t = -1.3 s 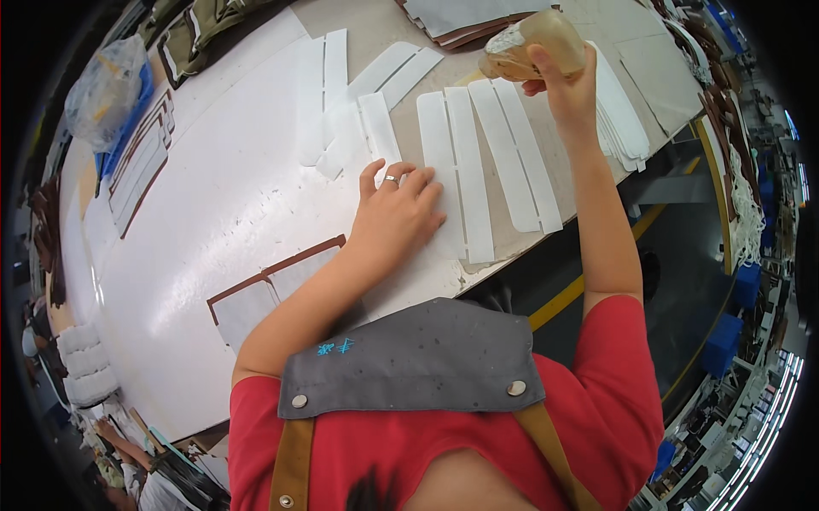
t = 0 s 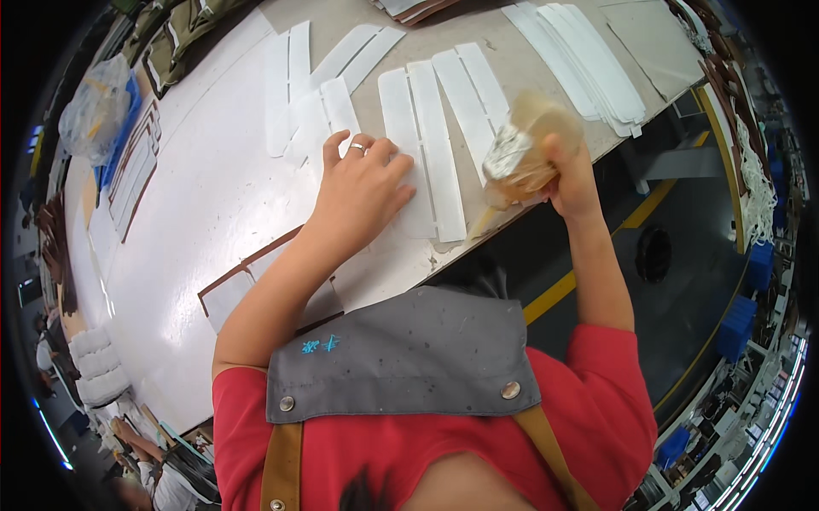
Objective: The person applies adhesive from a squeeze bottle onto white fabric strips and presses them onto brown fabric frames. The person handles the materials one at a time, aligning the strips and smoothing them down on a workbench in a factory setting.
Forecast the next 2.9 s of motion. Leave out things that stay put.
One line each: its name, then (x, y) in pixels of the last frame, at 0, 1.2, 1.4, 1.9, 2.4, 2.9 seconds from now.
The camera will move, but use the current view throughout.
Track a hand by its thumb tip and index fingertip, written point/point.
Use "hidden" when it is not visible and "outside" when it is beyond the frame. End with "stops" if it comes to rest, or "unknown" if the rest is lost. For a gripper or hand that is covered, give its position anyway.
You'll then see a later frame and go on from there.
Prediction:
translucent glue squeeze bottle: (529, 151) (548, 62) (563, 102) (556, 20) (533, 16) (579, 123)
left hand: (402, 187)/(402, 168) (462, 177)/(467, 159) (462, 176)/(467, 158) (473, 186)/(468, 160) stops
right hand: (558, 126)/(536, 117) (560, 47)/(559, 48) (575, 91)/(570, 81) (572, 13)/(556, 10) (538, 3)/(533, 7) (580, 132)/(582, 86)

